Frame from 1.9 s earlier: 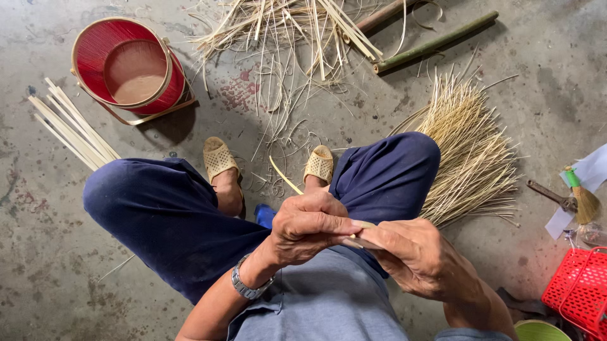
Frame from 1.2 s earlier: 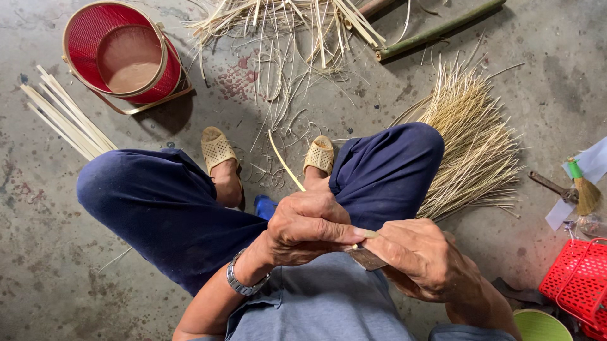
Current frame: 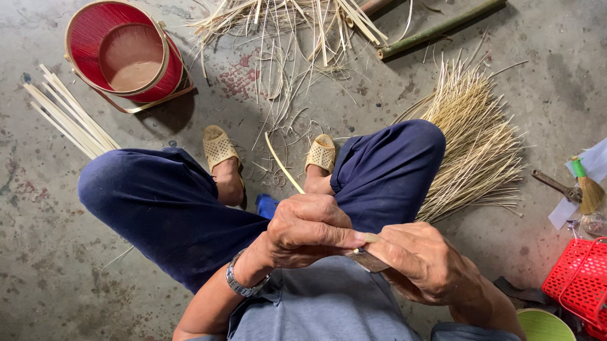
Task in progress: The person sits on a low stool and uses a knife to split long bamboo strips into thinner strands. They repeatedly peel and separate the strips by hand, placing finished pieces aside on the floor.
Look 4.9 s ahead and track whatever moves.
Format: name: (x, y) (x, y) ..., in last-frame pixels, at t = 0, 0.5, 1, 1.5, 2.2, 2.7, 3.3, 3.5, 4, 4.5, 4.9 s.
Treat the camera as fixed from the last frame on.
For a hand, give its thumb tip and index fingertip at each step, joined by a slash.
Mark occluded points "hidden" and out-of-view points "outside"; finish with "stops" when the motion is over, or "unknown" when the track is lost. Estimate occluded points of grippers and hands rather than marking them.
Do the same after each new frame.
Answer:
knife with wooden handle: (379, 259) (379, 256) (379, 257) (376, 257) (370, 231) (362, 214) (357, 194) (352, 192) (358, 185) (372, 166) (350, 176)
long thin bamboo strip: (302, 190) (302, 189) (303, 189) (298, 192) (336, 220) (344, 208) (340, 195) (344, 194) (339, 185) (354, 169) (364, 170)
left hand: (356, 255)/(362, 238) (355, 254)/(360, 238) (351, 253)/(358, 237) (351, 253)/(357, 237) (337, 240)/(348, 206) (343, 212)/(349, 193) (335, 200)/(337, 193) (340, 194)/(342, 188) (325, 190)/(329, 186) (320, 187)/(325, 178) (333, 182)/(336, 177)
right hand: (377, 270)/(366, 244) (371, 263)/(366, 240) (374, 266)/(365, 243) (376, 270)/(369, 243) (363, 246)/(359, 225) (353, 224)/(350, 210) (357, 208)/(351, 203) (357, 205)/(347, 195) (355, 194)/(350, 197) (370, 179)/(364, 181) (348, 187)/(338, 185)

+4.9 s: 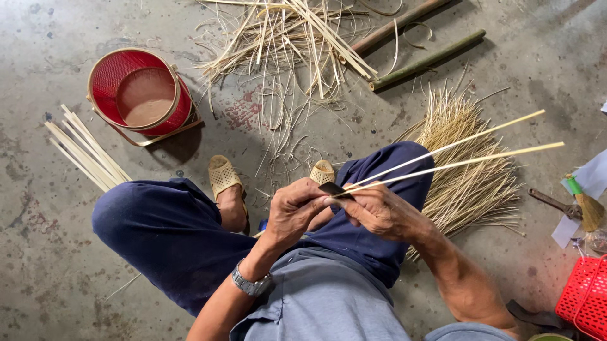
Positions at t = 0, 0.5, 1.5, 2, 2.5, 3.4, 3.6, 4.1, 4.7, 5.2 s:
knife with wooden handle: (343, 194) (356, 182) (336, 193) (339, 190) (343, 187) (325, 205) (330, 210) (314, 238) (349, 197) (344, 201)
long thin bamboo strip: (356, 189) (379, 176) (397, 175) (400, 171) (411, 166) (422, 164) (425, 158) (357, 143) (307, 116) (308, 117)
left hand: (328, 201)/(331, 196) (312, 201)/(315, 197) (324, 202)/(324, 198) (310, 207)/(312, 203) (305, 212)/(305, 209) (312, 219)/(313, 216) (298, 207)/(312, 198) (345, 174)/(350, 177) (312, 144)/(315, 150) (308, 148)/(313, 148)
right hand: (342, 204)/(333, 204) (352, 193)/(351, 201) (333, 199)/(342, 210) (336, 198)/(345, 208) (341, 196)/(342, 204) (323, 214)/(326, 221) (329, 219)/(331, 226) (316, 245)/(323, 247) (326, 187)/(322, 184) (323, 189)/(320, 190)

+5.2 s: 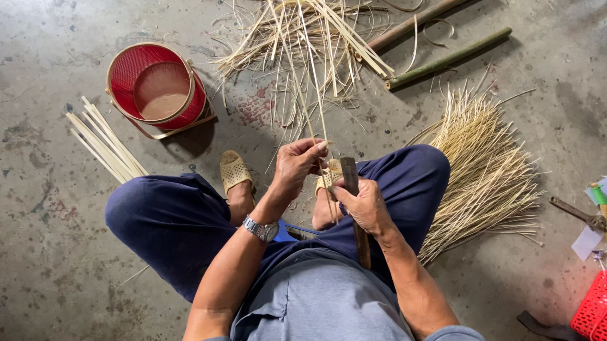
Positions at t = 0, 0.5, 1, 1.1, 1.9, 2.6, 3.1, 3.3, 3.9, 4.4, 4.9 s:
knife with wooden handle: (355, 201) (367, 216) (368, 243) (369, 244) (415, 214) (382, 249) (379, 250) (380, 262) (386, 273) (381, 262) (372, 258)
long thin bamboo strip: (322, 114) (316, 118) (272, 152) (272, 152) (294, 180) (300, 197) (299, 198) (299, 200) (299, 206) stops
long thin bamboo strip: (304, 112) (290, 140) (303, 164) stops
left hand: (320, 146)/(325, 145) (283, 121)/(292, 135) (191, 57)/(199, 55) (177, 53)/(189, 50) (353, 206)/(359, 186) (359, 243)/(362, 228) (358, 246)/(362, 229) (358, 257)/(361, 238) (357, 264)/(357, 253) (352, 259)/(354, 245) (349, 260)/(349, 244)
right hand: (334, 188)/(330, 188) (341, 203)/(342, 207) (357, 246)/(363, 243) (358, 246)/(363, 243) (404, 213)/(392, 208) (378, 258)/(369, 240) (375, 260)/(368, 238) (375, 269)/(367, 242) (383, 270)/(375, 249) (390, 277)/(370, 246) (373, 267)/(377, 260)

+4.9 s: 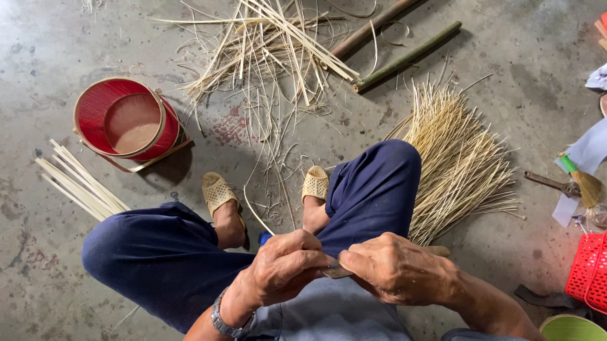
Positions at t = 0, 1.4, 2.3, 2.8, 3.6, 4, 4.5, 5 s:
knife with wooden handle: (353, 267) (363, 245) (353, 249) (366, 246) (358, 240) (347, 237) (344, 231) (340, 239)
long thin bamboo strip: (270, 231) (319, 242) (329, 248) (338, 245) (367, 238) (376, 235) (387, 231) (392, 237)
left hand: (329, 274)/(326, 258) (318, 245)/(317, 232) (324, 250)/(323, 240) (314, 249)/(312, 237) (314, 247)/(312, 235) (319, 245)/(316, 236) (318, 245)/(314, 228) (325, 250)/(322, 231)
right hand: (356, 276)/(357, 269) (361, 256)/(348, 241) (349, 261)/(339, 249) (359, 254)/(354, 247) (351, 252)/(350, 246) (341, 250)/(341, 242) (343, 244)/(337, 235) (342, 253)/(334, 243)

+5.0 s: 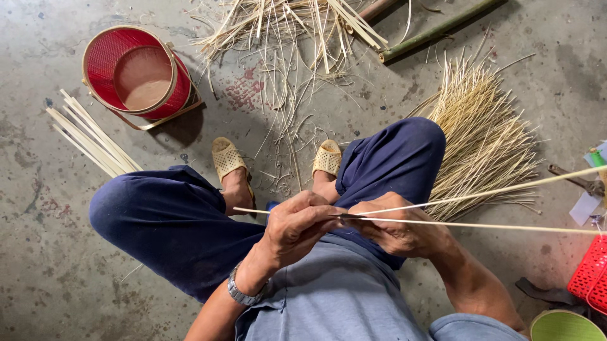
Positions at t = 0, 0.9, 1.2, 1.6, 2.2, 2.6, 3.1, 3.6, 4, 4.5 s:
knife with wooden handle: (357, 217) (367, 214) (357, 216) (362, 213) (350, 210) (358, 204) (347, 208) (346, 208) (351, 203) (319, 219)
long thin bamboo strip: (413, 221) (416, 217) (420, 219) (424, 214) (442, 211) (447, 204) (452, 205) (452, 201) (452, 197) (373, 135)
left hand: (340, 227)/(340, 207) (325, 224)/(325, 204) (329, 223)/(326, 212) (323, 227)/(323, 208) (331, 217)/(326, 209) (318, 216)/(316, 207) (332, 218)/(331, 204) (328, 218)/(326, 210) (320, 221)/(320, 211) (359, 186)/(374, 180)
right hand: (357, 231)/(349, 221) (360, 228)/(358, 221) (353, 228)/(352, 223) (356, 227)/(353, 219) (348, 225)/(344, 218) (354, 219)/(345, 209) (346, 223)/(340, 215) (343, 226)/(339, 219) (348, 217)/(344, 214) (335, 232)/(322, 214)

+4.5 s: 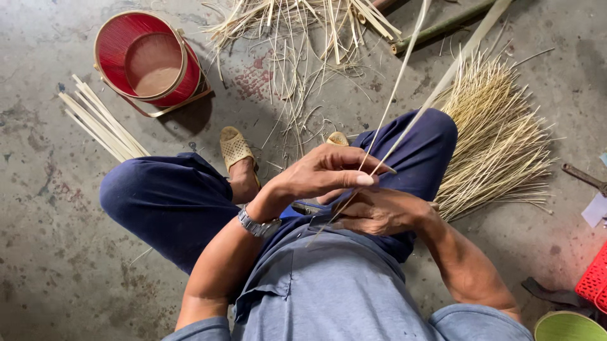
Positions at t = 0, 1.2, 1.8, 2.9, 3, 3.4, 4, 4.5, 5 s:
knife with wooden handle: (324, 212) (375, 195) (466, 177) (382, 159) (380, 158) (372, 152) (366, 164) (329, 172) (353, 178)
long thin bamboo strip: (381, 128) (346, 107) (508, 100) hidden hidden hidden hidden hidden hidden
long thin bamboo strip: (301, 144) (301, 144) (301, 144) (301, 144) (301, 144) (308, 65) outside (398, 109) (332, 136)
left hand: (366, 179)/(381, 174) (350, 98)/(353, 98) (332, 131)/(331, 137) (298, 150)/(292, 153) (300, 147)/(292, 151) (296, 151)/(292, 154) (307, 144)/(307, 138) (309, 147)/(307, 112) (312, 130)/(309, 115)
right hand: (340, 225)/(327, 206) (349, 183)/(345, 183) (460, 143)/(461, 146) (372, 143)/(355, 150) (369, 141)/(352, 149) (360, 136)/(344, 146) (353, 132)/(344, 122) (309, 169)/(314, 169) (353, 139)/(337, 143)

